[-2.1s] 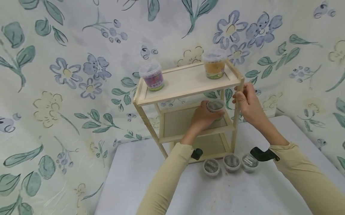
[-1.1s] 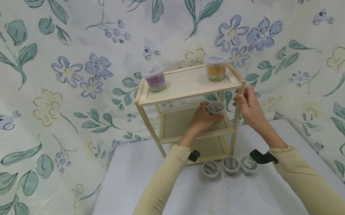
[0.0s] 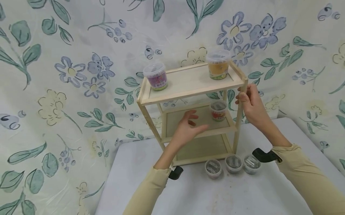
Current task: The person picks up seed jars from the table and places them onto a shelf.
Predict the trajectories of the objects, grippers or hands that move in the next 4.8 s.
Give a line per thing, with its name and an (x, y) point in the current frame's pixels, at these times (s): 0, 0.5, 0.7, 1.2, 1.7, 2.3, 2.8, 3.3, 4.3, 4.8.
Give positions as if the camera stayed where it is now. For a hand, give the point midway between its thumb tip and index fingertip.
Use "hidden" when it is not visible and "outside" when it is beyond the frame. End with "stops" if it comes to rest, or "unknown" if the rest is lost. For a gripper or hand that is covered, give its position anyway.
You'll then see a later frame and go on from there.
left hand: (192, 117) (188, 125) (187, 128) (186, 138) (191, 148) (195, 156) (198, 161) (202, 165) (203, 168) (201, 171)

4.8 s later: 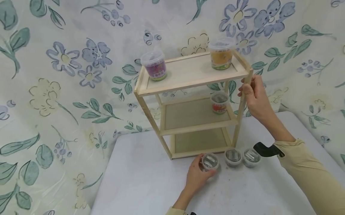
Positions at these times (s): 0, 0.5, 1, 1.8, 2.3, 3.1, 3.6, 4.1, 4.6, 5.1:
small seed jar with red label: (210, 162) (208, 160) (206, 156) (202, 143) (194, 132) (179, 115) (174, 107) (172, 106) stops
left hand: (201, 161) (198, 158) (197, 153) (193, 142) (185, 131) (171, 113) (167, 106) (164, 104) (163, 106) (162, 107)

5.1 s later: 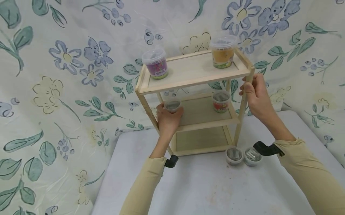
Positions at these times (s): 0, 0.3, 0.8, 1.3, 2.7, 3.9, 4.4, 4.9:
left hand: (163, 106) (163, 106) (161, 105) (161, 101) (193, 122) (209, 142) (215, 150) (224, 155)

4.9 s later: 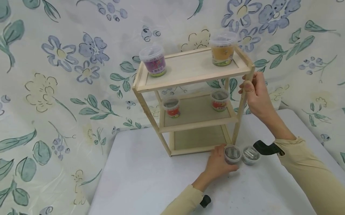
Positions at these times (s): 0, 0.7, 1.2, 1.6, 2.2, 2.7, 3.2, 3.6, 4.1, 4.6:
small clear jar of dark seeds: (232, 155) (232, 155) (230, 155) (224, 150) (217, 136) (217, 130) (218, 132) stops
left hand: (223, 154) (222, 153) (221, 152) (215, 147) (208, 132) (207, 127) (207, 128) (208, 128) (207, 128) (205, 133)

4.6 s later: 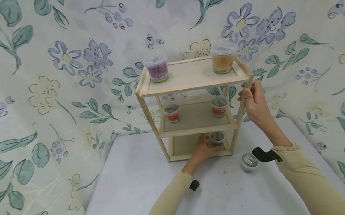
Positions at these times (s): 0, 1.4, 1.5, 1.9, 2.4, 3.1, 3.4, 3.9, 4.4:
small clear jar of gray seeds: (250, 162) (250, 162) (250, 162) (250, 162) (248, 163) (249, 163) (248, 164) (243, 164) (231, 162)
left hand: (204, 139) (222, 157) (224, 157) (231, 159) (238, 161) (238, 161) (237, 162) (234, 162) (222, 160)

